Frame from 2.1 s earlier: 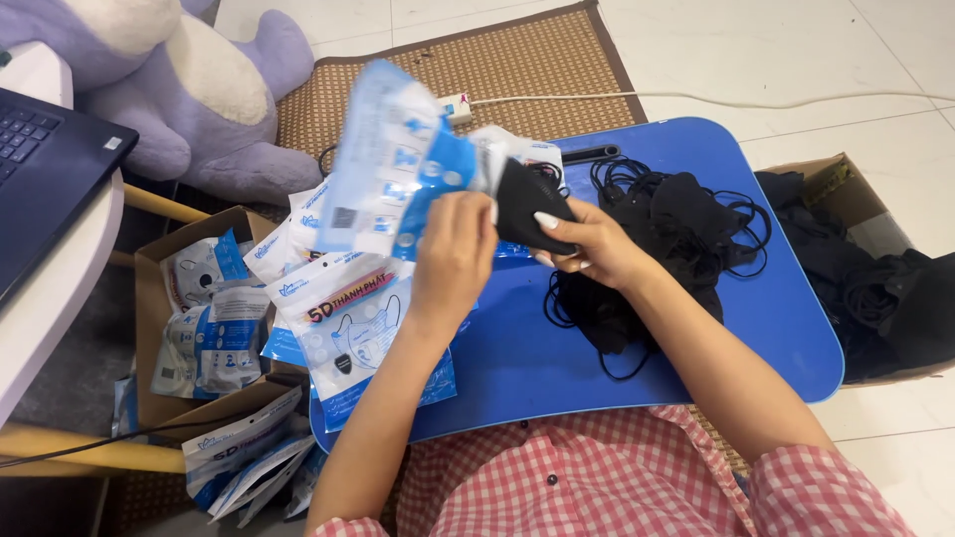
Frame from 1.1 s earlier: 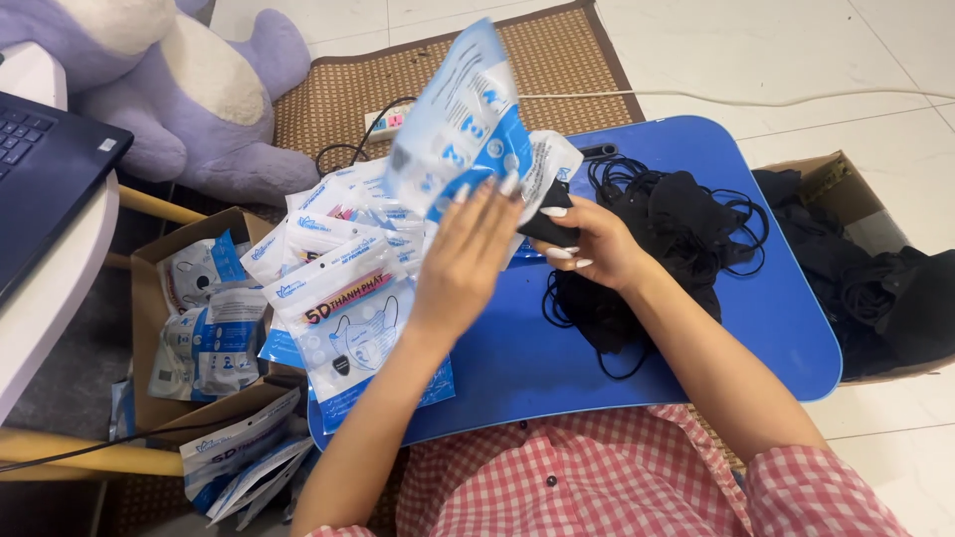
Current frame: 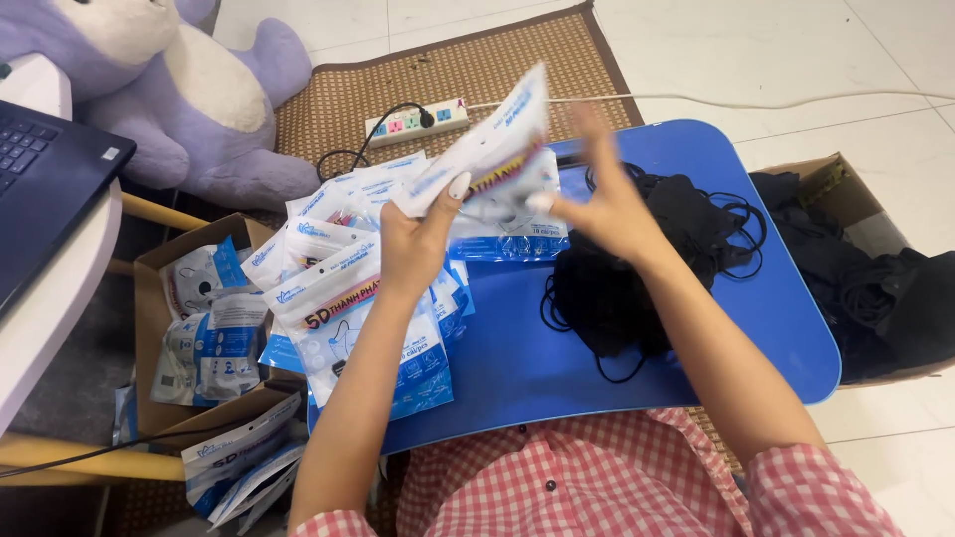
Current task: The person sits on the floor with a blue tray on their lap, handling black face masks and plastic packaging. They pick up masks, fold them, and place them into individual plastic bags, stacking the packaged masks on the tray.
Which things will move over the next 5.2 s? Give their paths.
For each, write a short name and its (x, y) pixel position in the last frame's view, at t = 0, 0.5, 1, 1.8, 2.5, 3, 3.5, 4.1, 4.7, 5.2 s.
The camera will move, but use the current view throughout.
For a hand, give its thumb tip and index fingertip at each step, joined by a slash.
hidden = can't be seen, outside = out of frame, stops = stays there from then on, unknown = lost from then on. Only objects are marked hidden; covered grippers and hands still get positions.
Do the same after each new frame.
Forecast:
white and blue plastic mask bag: (480, 161) (489, 196) (488, 217) (477, 172) (437, 168) stops
stack of black face masks: hidden hidden hidden hidden hidden (630, 217) (535, 198) (490, 186) (497, 196) (492, 203)
black face mask: hidden hidden hidden hidden hidden hidden hidden hidden (665, 216) (648, 159)
left hand: (463, 185)/(466, 161) (465, 181)/(446, 130) (450, 173)/(450, 163) (379, 178)/(357, 155) (468, 215)/(480, 197) (463, 218)/(478, 203) (511, 230)/(522, 215) (470, 216)/(480, 207) (478, 219)/(490, 211) (473, 220)/(480, 208)
right hand: (531, 201)/(576, 100) (519, 225)/(517, 180) (523, 193)/(520, 191) (539, 206)/(534, 202) (623, 286)/(625, 225) (640, 185)/(641, 166) (581, 155)/(578, 139) (650, 148)/(646, 134) (674, 199)/(692, 182) (689, 128)/(702, 103)

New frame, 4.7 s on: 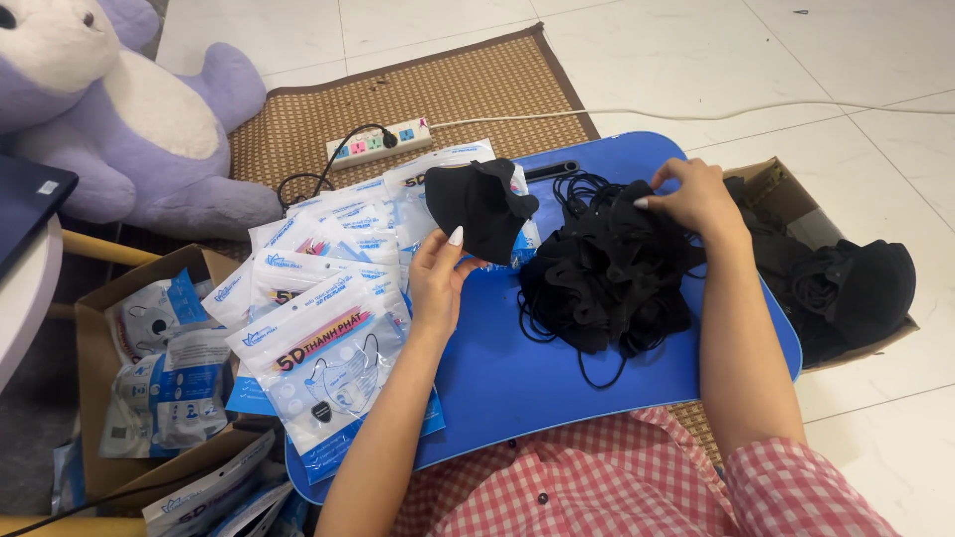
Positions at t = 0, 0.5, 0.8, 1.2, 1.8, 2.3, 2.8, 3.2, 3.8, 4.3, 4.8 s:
stack of black face masks: (477, 209) (473, 216) (476, 211) (495, 222) (504, 230) (478, 223) (469, 222) (468, 222) (460, 216) (467, 227) (460, 230)
black face mask: (634, 221) (616, 168) (575, 220) (529, 231) hidden hidden hidden hidden hidden hidden hidden
black face mask: hidden hidden hidden hidden hidden hidden hidden (578, 283) (591, 192) (553, 201) (524, 234)
left hand: (461, 233)/(471, 224) (455, 234)/(460, 222) (463, 237)/(468, 220) (485, 250)/(494, 227) (489, 247)/(500, 231) (461, 230)/(472, 216) (449, 229)/(458, 216) (450, 229)/(457, 217) (441, 227)/(451, 214) (443, 226)/(457, 214) (456, 227)/(467, 218)
right hand: (641, 205)/(655, 188) (652, 138)/(661, 114) (591, 183)/(596, 168) (533, 202)/(533, 185) (522, 206)/(534, 173) (585, 175)/(581, 167) (580, 214)/(582, 207) (553, 303)/(558, 250) (634, 125)/(613, 123) (590, 134)/(572, 134) (551, 157)/(533, 159)

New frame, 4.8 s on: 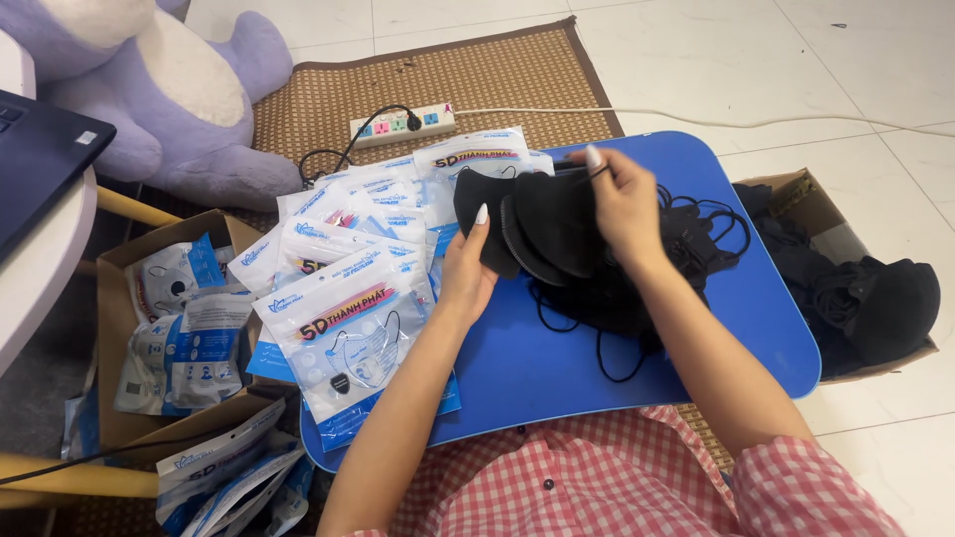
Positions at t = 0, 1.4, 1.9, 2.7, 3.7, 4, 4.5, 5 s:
stack of black face masks: (489, 216) (494, 212) (478, 210) (486, 213) (491, 214) (484, 212) (488, 230) (502, 232)
black face mask: hidden hidden (573, 276) (612, 195) hidden hidden hidden hidden
left hand: (487, 212)/(496, 204) (475, 210)/(486, 205) (451, 197)/(459, 203) (459, 206)/(468, 209) (476, 214)/(477, 204) (461, 209)/(464, 198) (470, 210)/(468, 181) (493, 228)/(496, 210)
right hand: (591, 148)/(571, 149) (534, 201)/(541, 177) (582, 286)/(579, 243) (658, 153)/(641, 163) (581, 200)/(587, 142) (505, 289)/(530, 295) (505, 269)/(502, 267) (489, 276)/(493, 273)

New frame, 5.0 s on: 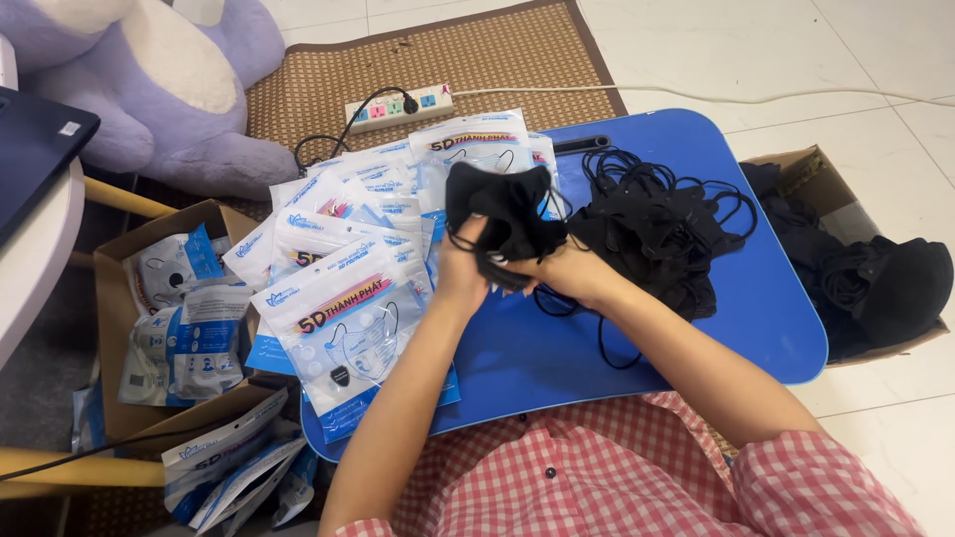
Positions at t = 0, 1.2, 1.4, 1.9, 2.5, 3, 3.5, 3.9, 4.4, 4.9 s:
stack of black face masks: (500, 218) (480, 199) (480, 198) (482, 199) (484, 199) (486, 201) (489, 196) (480, 200) (480, 201) (488, 200)
black face mask: hidden (587, 231) (599, 227) (602, 222) (598, 231) (637, 148) (507, 191) hidden hidden hidden
black face mask: hidden hidden hidden hidden hidden hidden hidden (592, 243) (610, 245) (505, 207)
left hand: (491, 214)/(494, 196) (458, 194)/(469, 183) (458, 196)/(468, 185) (461, 195)/(469, 186) (462, 195)/(469, 187) (468, 197)/(475, 188) (467, 191)/(497, 180) (465, 194)/(466, 185) (464, 195)/(466, 187) (474, 196)/(484, 189)
right hand: (487, 264)/(491, 261) (612, 212)/(604, 190) (635, 191)/(631, 181) (583, 272)/(551, 265) (597, 245)/(603, 212) (663, 163)/(665, 160) (489, 222)/(498, 215) (564, 224)/(567, 190) (626, 223)/(626, 211) (528, 233)/(515, 201)

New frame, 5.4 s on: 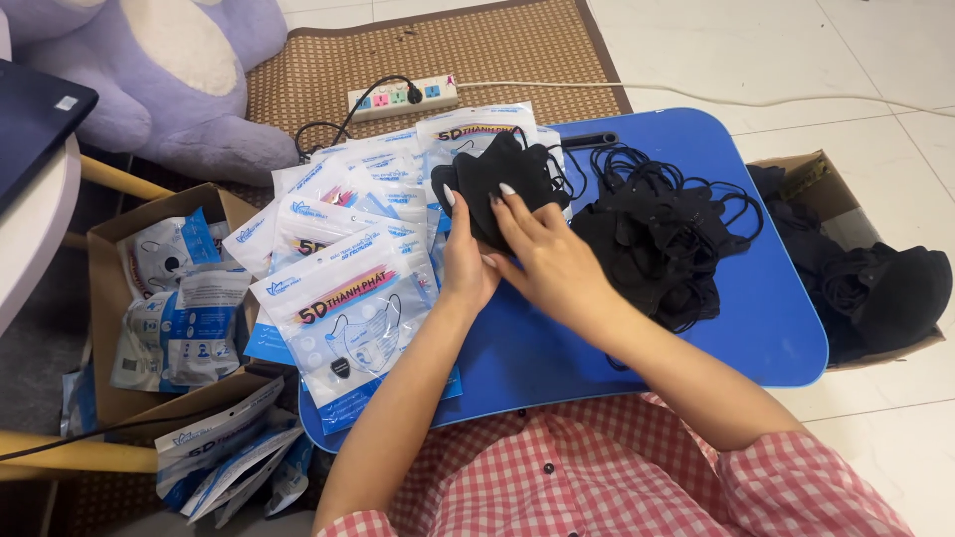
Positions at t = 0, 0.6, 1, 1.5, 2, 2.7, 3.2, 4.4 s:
black face mask: hidden hidden (605, 238) (612, 244) (512, 189) hidden hidden hidden
black face mask: hidden hidden hidden hidden hidden (611, 246) (608, 244) (513, 208)
left hand: (451, 192)/(491, 176) (446, 190)/(491, 171) (480, 190)/(475, 180) (484, 189)/(479, 183) (474, 185)/(503, 185) (479, 189)/(470, 186) (479, 187)/(465, 188) (513, 196)/(498, 181)
right hand: (493, 253)/(496, 199) (511, 244)/(496, 215) (589, 264)/(598, 230) (628, 232)/(632, 217) (504, 229)/(508, 203) (598, 292)/(615, 243) (601, 305)/(605, 260) (585, 227)/(564, 223)

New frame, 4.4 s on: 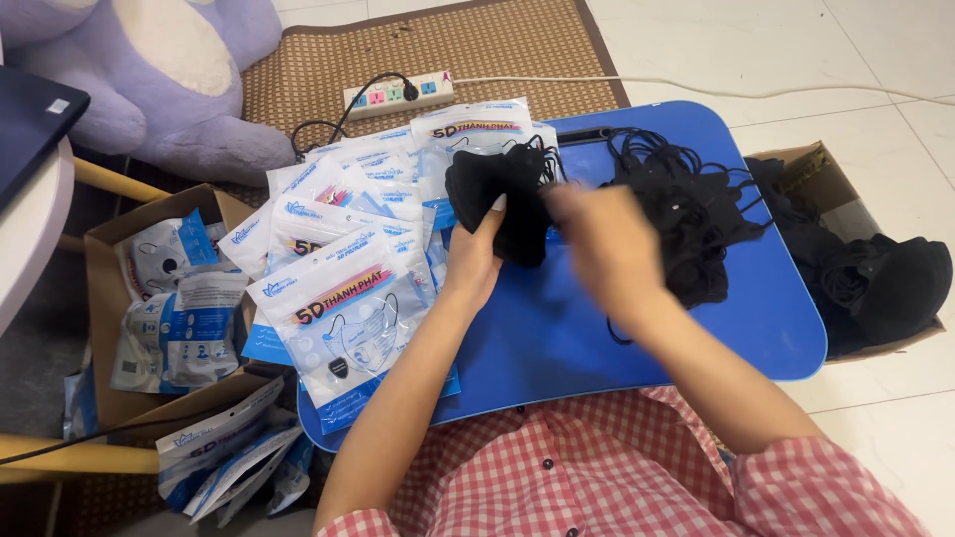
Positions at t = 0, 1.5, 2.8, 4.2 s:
black face mask: hidden (626, 236) (654, 145) hidden
left hand: (509, 194)/(495, 179) (481, 183)/(508, 168) (484, 190)/(476, 191) (493, 195)/(482, 187)
right hand: (583, 224)/(561, 220) (511, 226)/(505, 192) (688, 178)/(686, 168) (623, 272)/(626, 230)

